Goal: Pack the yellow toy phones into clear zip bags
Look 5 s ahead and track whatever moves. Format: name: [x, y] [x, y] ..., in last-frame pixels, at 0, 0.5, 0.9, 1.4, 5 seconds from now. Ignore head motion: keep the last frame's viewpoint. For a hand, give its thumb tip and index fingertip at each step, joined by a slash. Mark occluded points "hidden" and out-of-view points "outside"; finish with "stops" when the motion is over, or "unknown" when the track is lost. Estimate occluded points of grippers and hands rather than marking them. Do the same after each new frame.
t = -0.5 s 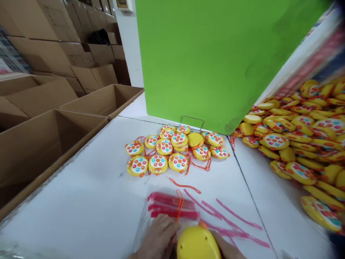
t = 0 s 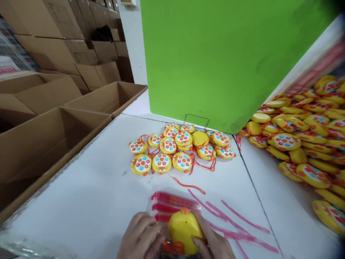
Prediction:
yellow toy phone: [185, 230] [183, 252] [173, 253] [185, 250] hidden
clear zip bag: [174, 239] [179, 239] [173, 242] [185, 240] hidden
left hand: [163, 236]/[165, 234] [170, 220]/[171, 230] [169, 234]/[176, 232] [168, 226]/[167, 238] [184, 242]/[185, 245]
right hand: [195, 239]/[190, 213] [187, 237]/[187, 246] [175, 225]/[169, 232] [258, 228]/[264, 241] unknown

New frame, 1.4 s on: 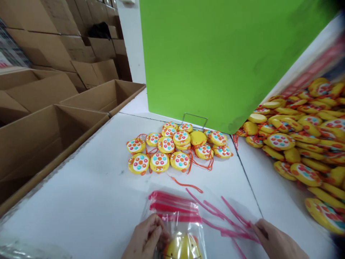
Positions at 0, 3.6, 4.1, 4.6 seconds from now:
yellow toy phone: [180, 161] hidden hidden [183, 256]
clear zip bag: hidden [177, 233] [171, 244] [177, 245]
left hand: [166, 224]/[164, 236] [182, 241]/[182, 243] [166, 246]/[168, 243] [172, 228]/[172, 237]

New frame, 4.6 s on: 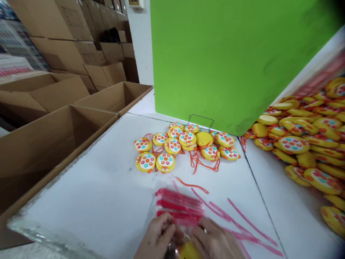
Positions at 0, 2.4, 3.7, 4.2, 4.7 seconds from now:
yellow toy phone: [189, 251] [96, 139] [124, 119] hidden hidden
yellow toy phone: [165, 162] [165, 162] hidden [212, 170] [208, 209]
clear zip bag: [183, 241] [93, 141] [124, 119] hidden hidden
left hand: [178, 224]/[178, 233] [82, 154]/[79, 145] [136, 122]/[135, 118] unknown

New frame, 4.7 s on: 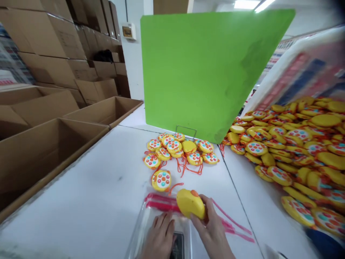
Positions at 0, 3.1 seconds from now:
yellow toy phone: [190, 204] [170, 236]
clear zip bag: [175, 234] [169, 229]
left hand: [174, 233]/[177, 222] [162, 216]/[163, 224]

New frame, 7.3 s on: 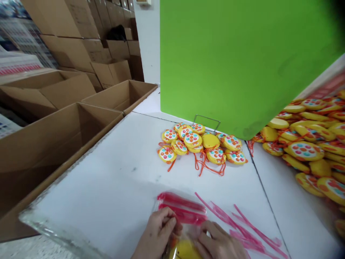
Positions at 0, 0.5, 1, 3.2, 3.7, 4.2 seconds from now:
yellow toy phone: [180, 147] [180, 147] [180, 147] hidden hidden [185, 249]
clear zip bag: hidden hidden hidden [178, 230] [173, 242] [183, 238]
left hand: [177, 219]/[177, 228] [180, 229]/[186, 240] [176, 226]/[175, 234] [189, 238]/[192, 236] [165, 227]/[168, 224] [174, 223]/[173, 230]

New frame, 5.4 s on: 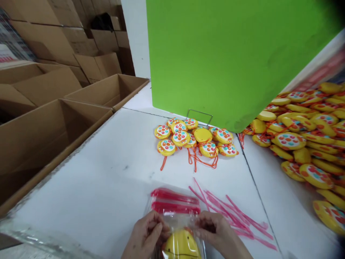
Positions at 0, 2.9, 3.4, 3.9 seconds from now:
yellow toy phone: [181, 138] hidden hidden [173, 245]
clear zip bag: hidden [166, 225] [168, 232] [173, 233]
left hand: [166, 222]/[163, 230] [178, 242]/[178, 236] [159, 224]/[162, 224] [166, 225]/[171, 222]

